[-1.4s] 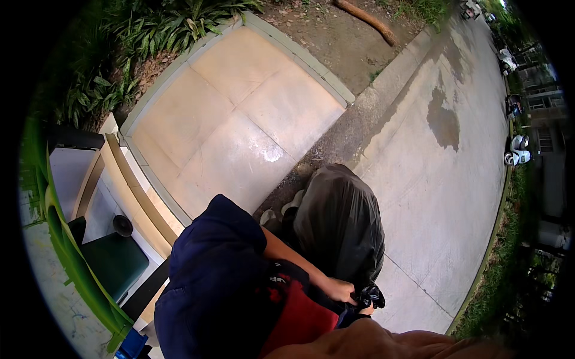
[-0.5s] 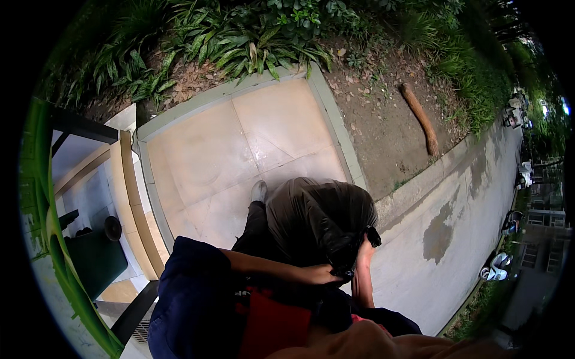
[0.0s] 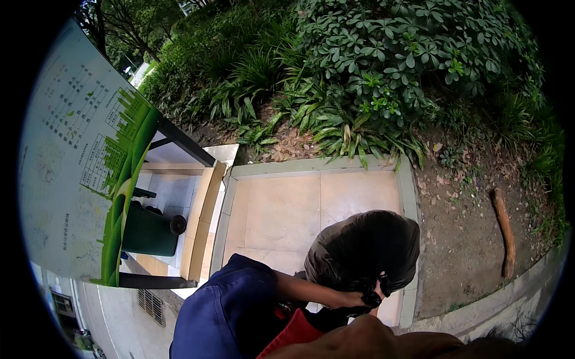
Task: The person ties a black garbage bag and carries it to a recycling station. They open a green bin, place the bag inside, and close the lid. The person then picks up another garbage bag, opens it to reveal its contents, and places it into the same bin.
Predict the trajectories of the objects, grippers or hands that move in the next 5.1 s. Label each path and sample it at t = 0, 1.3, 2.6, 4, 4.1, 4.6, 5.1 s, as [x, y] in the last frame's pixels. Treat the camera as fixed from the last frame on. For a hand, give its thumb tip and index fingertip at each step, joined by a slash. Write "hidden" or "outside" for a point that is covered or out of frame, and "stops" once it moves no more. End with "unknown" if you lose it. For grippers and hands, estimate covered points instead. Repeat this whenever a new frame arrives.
full black garbage bag: [363, 254] [383, 253] [367, 240] [368, 243] [372, 247] [374, 258] [373, 260]
left hand: [374, 301]/[371, 303] [409, 303]/[400, 303] [384, 273]/[389, 270] [355, 285]/[363, 281] [352, 286]/[359, 281] [361, 291]/[362, 289] [348, 286]/[349, 299]
right hand: [385, 284]/[379, 282] [378, 299]/[372, 294] [387, 269]/[385, 262] [360, 277]/[359, 278] [367, 275]/[368, 273] [370, 293]/[374, 284] [351, 299]/[347, 304]

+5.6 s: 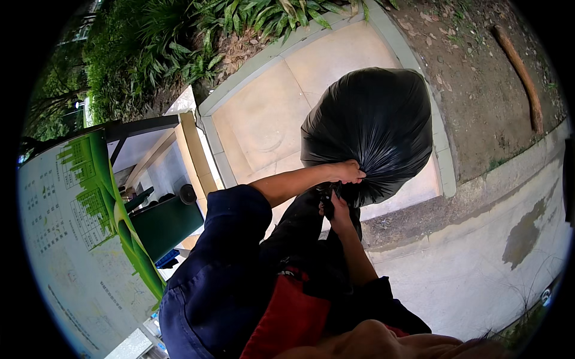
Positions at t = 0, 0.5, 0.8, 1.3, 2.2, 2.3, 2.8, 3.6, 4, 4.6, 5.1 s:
full black garbage bag: [367, 135] [371, 129] [383, 129] [388, 133] [392, 131] [393, 131] [394, 129] [390, 130] [392, 133] [395, 135] [393, 137]
left hand: [367, 176]/[357, 183] [382, 163]/[384, 164] [358, 177]/[360, 171] [363, 176]/[369, 177] [353, 160]/[349, 151] [352, 159]/[348, 150] [347, 154]/[344, 147] [344, 156]/[348, 152] [342, 155]/[345, 149] [347, 146]/[351, 136] [344, 146]/[346, 140]
right hand: [332, 193]/[327, 197] [370, 170]/[389, 145] [345, 167]/[348, 128] [399, 141]/[389, 147] [358, 177]/[359, 168] [357, 176]/[356, 165] [355, 168]/[352, 161] [349, 155]/[355, 149] [349, 154]/[353, 150] [349, 149]/[354, 140] [346, 149]/[352, 140]

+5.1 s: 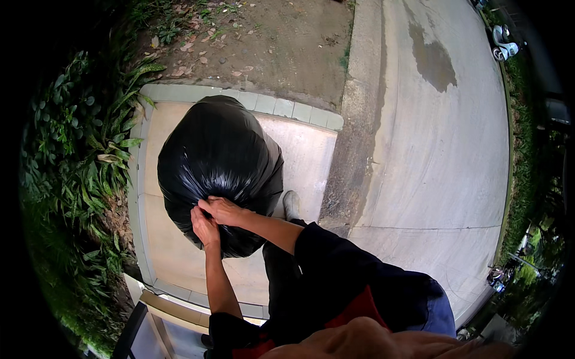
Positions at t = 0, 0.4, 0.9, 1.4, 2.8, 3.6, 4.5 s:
full black garbage bag: [219, 171] [219, 169] [218, 166] [218, 172] [197, 180] [212, 160] [212, 160]
small thin stick of litter: hidden hidden hidden hidden [335, 210] [381, 268] [348, 322]
left hand: [210, 215]/[204, 210] [203, 221]/[203, 210] [203, 225]/[200, 219] [203, 224]/[199, 219] [195, 232]/[183, 227] [294, 252]/[293, 248] [380, 228]/[379, 226]
right hand: [213, 215]/[206, 206] [213, 214]/[210, 209] [204, 226]/[203, 219] [260, 244]/[261, 236] [330, 213]/[331, 214] [382, 267]/[381, 267] [342, 323]/[342, 323]

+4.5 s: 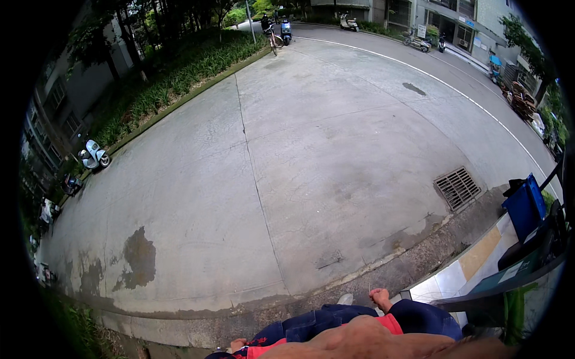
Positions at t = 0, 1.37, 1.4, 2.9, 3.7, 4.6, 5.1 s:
green wheelie bin: hidden [520, 292] [520, 292] [520, 292] [522, 288] [532, 287] [536, 284]
black bin liner bag with waste: hidden hidden hidden hidden [540, 266] [547, 274] [546, 277]
small thin stick of litter: [370, 287] hidden hidden [551, 253] hidden hidden hidden
left hand: [252, 337]/[252, 336] [341, 194]/[342, 195] [344, 193]/[344, 194] [469, 195]/[468, 196] [531, 225]/[529, 231] [543, 234]/[541, 240] [544, 231]/[542, 236]
right hand: [374, 294]/[372, 295] [398, 281]/[397, 282] [399, 281]/[398, 282] [549, 256]/[547, 261] [537, 235]/[538, 237] [545, 250]/[546, 253] [520, 262]/[519, 261]

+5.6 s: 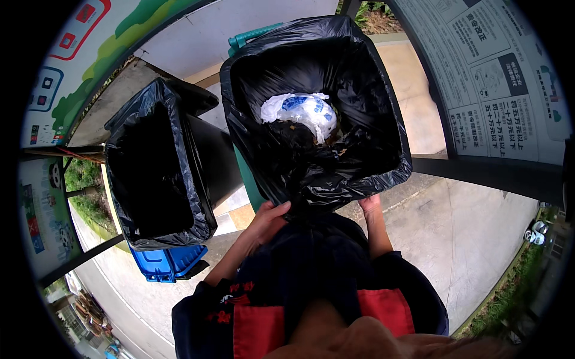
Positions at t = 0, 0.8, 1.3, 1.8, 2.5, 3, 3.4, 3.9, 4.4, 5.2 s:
black bin liner bag with waste: [314, 118] [291, 93] [311, 74] [307, 71] [280, 91] [292, 77] [298, 78] [290, 83] [290, 81] [277, 79]
left hand: [287, 203]/[293, 199] [295, 156]/[309, 157] [282, 117]/[288, 114] [272, 128]/[279, 125] [310, 110]/[308, 108] [326, 101]/[318, 98] [242, 96]/[232, 95] [213, 62]/[217, 57] [229, 62]/[233, 61] [213, 52]/[217, 45]
right hand: [371, 177]/[364, 173] [299, 166]/[308, 165] [370, 46]/[369, 46] [345, 27]/[343, 31] [329, 137]/[330, 104] [321, 94]/[315, 87] [333, 105]/[334, 99] [332, 119]/[332, 109] [331, 120]/[329, 112] [317, 105]/[311, 91]

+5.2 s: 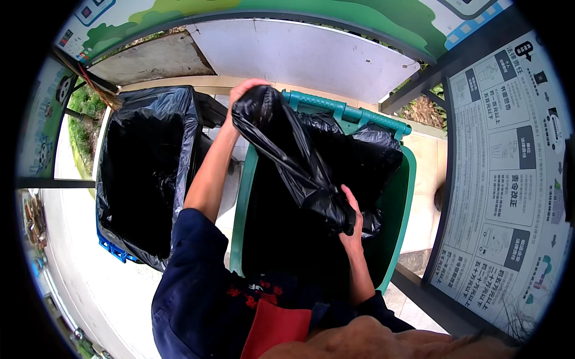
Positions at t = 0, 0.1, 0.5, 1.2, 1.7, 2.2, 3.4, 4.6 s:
green wheelie bin: [323, 197] [323, 197] [323, 197] [317, 206] [314, 243] [308, 251] [291, 310] [299, 271]
black bin liner bag with waste: [314, 171] [323, 176] [344, 191] [333, 208] [323, 279] [315, 314] [293, 355] [292, 351]
left hand: [266, 94]/[274, 89] [306, 127]/[316, 126] [353, 234]/[363, 226] [285, 284]/[281, 281] [272, 317]/[272, 315] [320, 283]/[318, 266] outside [281, 322]/[275, 320]
right hand: [337, 211]/[339, 196] [336, 207]/[344, 188] [375, 199]/[369, 189] [326, 207]/[322, 200] [315, 280]/[312, 269] [307, 316]/[305, 308] [311, 345]/[305, 339] outside

